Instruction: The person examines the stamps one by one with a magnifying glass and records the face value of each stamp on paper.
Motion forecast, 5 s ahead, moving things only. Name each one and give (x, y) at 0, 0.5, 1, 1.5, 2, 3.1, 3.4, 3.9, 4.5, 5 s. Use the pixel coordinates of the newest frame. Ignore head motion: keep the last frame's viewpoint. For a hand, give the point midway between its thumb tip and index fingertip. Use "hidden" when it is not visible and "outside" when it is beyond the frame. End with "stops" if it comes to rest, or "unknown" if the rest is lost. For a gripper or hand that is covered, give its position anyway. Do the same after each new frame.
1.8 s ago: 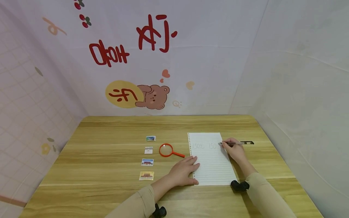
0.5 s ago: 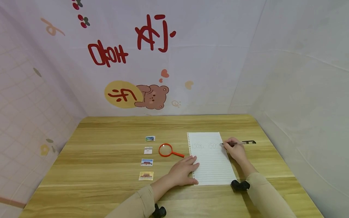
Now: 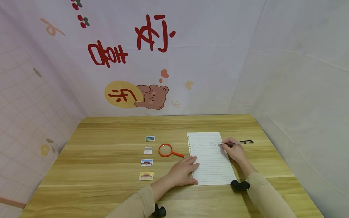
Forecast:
black and clear pen: (237, 144) (238, 143) (237, 143) (237, 144) (237, 143) (239, 146) (237, 150) (229, 152) (235, 152) (245, 152)
right hand: (223, 145) (225, 147) (224, 146) (224, 146) (223, 146) (228, 142) (228, 142) (229, 140) (232, 141) (241, 141)

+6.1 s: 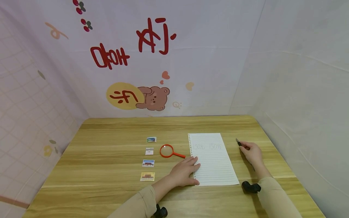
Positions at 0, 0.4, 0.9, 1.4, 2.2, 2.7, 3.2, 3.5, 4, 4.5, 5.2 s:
orange magnifying glass: (170, 152) (170, 152) (170, 152) (170, 152) (170, 152) (170, 152) (170, 152) (170, 152) (170, 152) (171, 152) (158, 150)
right hand: (242, 146) (242, 145) (243, 143) (233, 141) (192, 151) (180, 155) (177, 154) (177, 154) (177, 156) (178, 156) (166, 153)

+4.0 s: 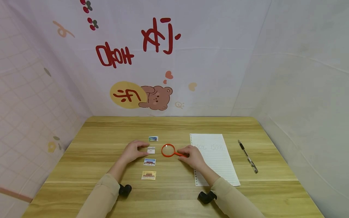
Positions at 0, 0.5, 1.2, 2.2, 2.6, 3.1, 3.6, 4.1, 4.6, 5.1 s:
orange magnifying glass: (172, 151) (173, 152) (160, 149) (156, 148) (156, 149) (157, 150) (161, 149) (168, 150) stops
right hand: (178, 156) (180, 156) (168, 152) (163, 151) (164, 152) (165, 152) (169, 152) (175, 152) (177, 152) (178, 153)

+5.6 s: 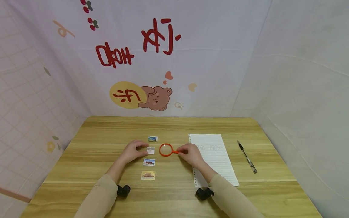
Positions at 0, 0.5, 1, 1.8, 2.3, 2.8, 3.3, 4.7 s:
black and clear pen: (246, 157) (246, 157) (247, 157) (247, 157) (247, 156) (246, 155) (244, 154) (231, 144)
left hand: (148, 149) (164, 149) (191, 166) (200, 176) (200, 178) unknown
right hand: (178, 153) (198, 148) (230, 146) (243, 148) (243, 148) (243, 148) (243, 144) (218, 142)

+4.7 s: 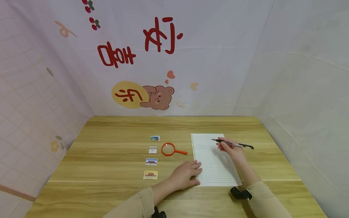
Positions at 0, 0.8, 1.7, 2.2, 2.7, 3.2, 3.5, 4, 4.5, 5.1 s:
black and clear pen: (233, 144) (218, 152) (216, 153) (216, 153) (216, 153) (216, 154) (218, 154) (218, 157) (217, 155) (217, 153)
right hand: (221, 142) (205, 153) (204, 155) (205, 155) (205, 155) (204, 157) (206, 158) (206, 161) (206, 159) (206, 155)

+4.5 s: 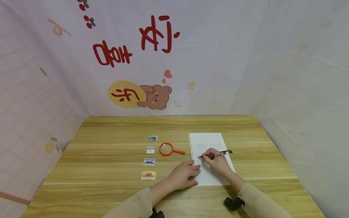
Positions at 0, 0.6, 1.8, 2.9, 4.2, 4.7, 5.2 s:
black and clear pen: (215, 154) (215, 152) (219, 152) (221, 153) (223, 152) stops
right hand: (204, 158) (204, 154) (208, 155) (210, 157) (211, 154) stops

